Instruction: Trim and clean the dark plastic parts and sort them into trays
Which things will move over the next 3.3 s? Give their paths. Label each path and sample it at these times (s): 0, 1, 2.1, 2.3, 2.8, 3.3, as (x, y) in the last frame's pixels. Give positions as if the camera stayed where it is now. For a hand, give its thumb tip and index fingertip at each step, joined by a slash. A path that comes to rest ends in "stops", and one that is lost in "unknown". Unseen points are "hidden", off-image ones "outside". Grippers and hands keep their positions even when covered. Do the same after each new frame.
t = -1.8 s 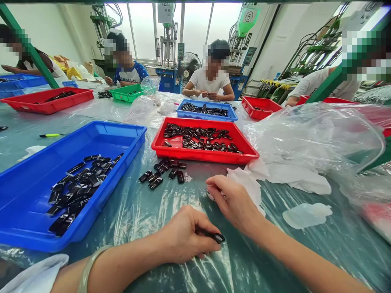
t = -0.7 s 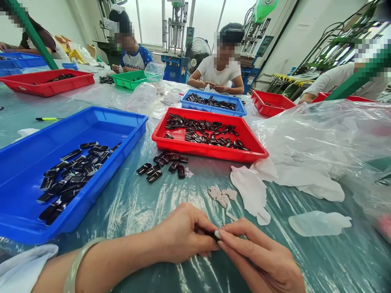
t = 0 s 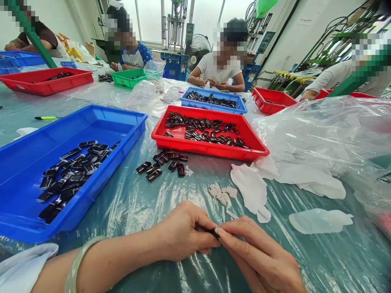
left hand: (221, 242)/(225, 248) (218, 242)/(213, 244) (218, 251)/(220, 252) (217, 248)/(220, 254) (215, 249)/(222, 251) (217, 248)/(223, 253)
right hand: (228, 246)/(213, 236) (191, 170)/(193, 170) (231, 233)/(225, 242) (229, 231)/(223, 239) (228, 243)/(221, 239) (228, 243)/(220, 239)

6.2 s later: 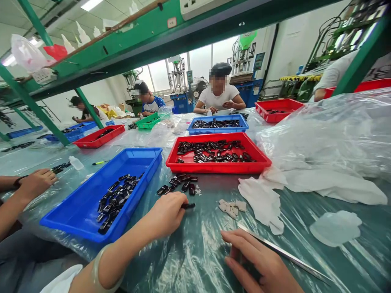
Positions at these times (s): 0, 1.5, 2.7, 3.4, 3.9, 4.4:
translucent squeeze bottle: (335, 228) (335, 228) (255, 234) (250, 236) (253, 242) (250, 241)
black plastic shell: (188, 206) (226, 246) (228, 248) (229, 251) stops
left hand: (181, 208)/(185, 208) (232, 228)/(231, 242) (238, 264)/(235, 268) (240, 267)/(236, 272) stops
right hand: (233, 255)/(220, 238) (230, 270)/(236, 285) (270, 228)/(244, 216) (266, 228)/(240, 220) (268, 232)/(243, 227) (265, 242)/(241, 229)

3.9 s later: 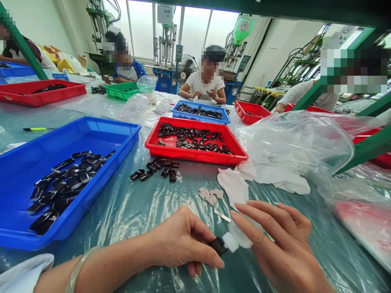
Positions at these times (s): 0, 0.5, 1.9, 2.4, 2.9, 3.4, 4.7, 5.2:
translucent squeeze bottle: (242, 234) (241, 234) (244, 237) (283, 208) (287, 211) stops
black plastic shell: (218, 246) (217, 246) (219, 250) (215, 250) (212, 236) (209, 232) (208, 236) (208, 236)
left hand: (228, 267)/(219, 263) (230, 265)/(217, 265) (230, 270)/(219, 270) (226, 272)/(226, 257) (221, 251)/(215, 251) (219, 222)/(214, 238) (214, 245)/(225, 246) (213, 246)/(224, 250)
right hand: (255, 224)/(232, 219) (257, 235)/(230, 221) (252, 228)/(231, 223) (270, 210)/(274, 201) (293, 212)/(320, 194) (223, 195)/(220, 200) (223, 238)/(211, 236) (223, 239)/(208, 235)

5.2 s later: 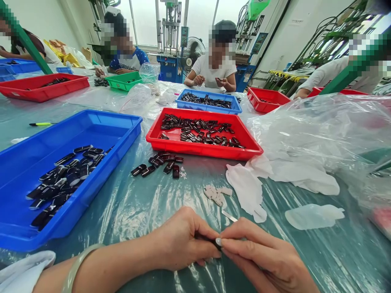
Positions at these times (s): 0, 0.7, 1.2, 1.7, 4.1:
left hand: (220, 255)/(232, 259) (219, 249)/(226, 256) (220, 253)/(214, 258) (218, 252)/(219, 259) (218, 252)/(218, 266)
right hand: (232, 248)/(214, 245) (230, 244)/(214, 245) (189, 174)/(191, 176) (178, 171)/(181, 168) (231, 255)/(220, 245)

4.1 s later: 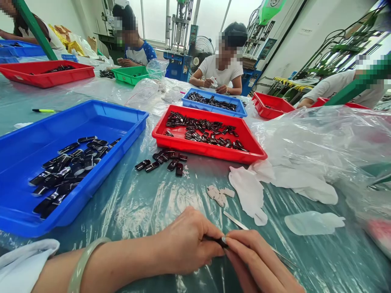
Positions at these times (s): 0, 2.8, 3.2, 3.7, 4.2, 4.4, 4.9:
translucent squeeze bottle: (312, 223) (312, 223) (312, 223) (312, 223) (312, 223) (312, 223) (279, 244)
black plastic shell: hidden (203, 236) (223, 251) (223, 250) (222, 243) (225, 247) (230, 259)
left hand: (222, 251)/(221, 264) (198, 233)/(206, 227) (234, 240)/(224, 227) (240, 238)/(226, 252) (238, 235)/(224, 246) (243, 246)/(226, 251) (245, 285)/(234, 271)
right hand: (233, 255)/(224, 245) (232, 265)/(220, 240) (224, 262)/(223, 243) (224, 262)/(231, 245) unknown

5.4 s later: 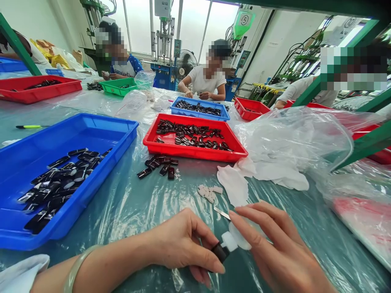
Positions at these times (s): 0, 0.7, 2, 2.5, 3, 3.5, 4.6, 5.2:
translucent squeeze bottle: (239, 234) (242, 240) (242, 242) (240, 238) (242, 244) (251, 234) (290, 204) (290, 204)
black plastic shell: (219, 252) (220, 255) (219, 258) (219, 259) (220, 261) (221, 263) (207, 232) (207, 232)
left hand: (229, 272)/(221, 267) (228, 274)/(219, 272) (227, 277)/(220, 276) (227, 278)/(219, 276) (227, 280)/(224, 275) (229, 284)/(229, 272) (215, 245)/(215, 240) (213, 243)/(214, 241)
right hand: (254, 233)/(230, 217) (253, 235)/(231, 222) (259, 254)/(228, 231) (257, 248)/(227, 226) (253, 242)/(230, 228) (261, 230)/(245, 216) (232, 200)/(224, 204) (218, 198)/(217, 205)

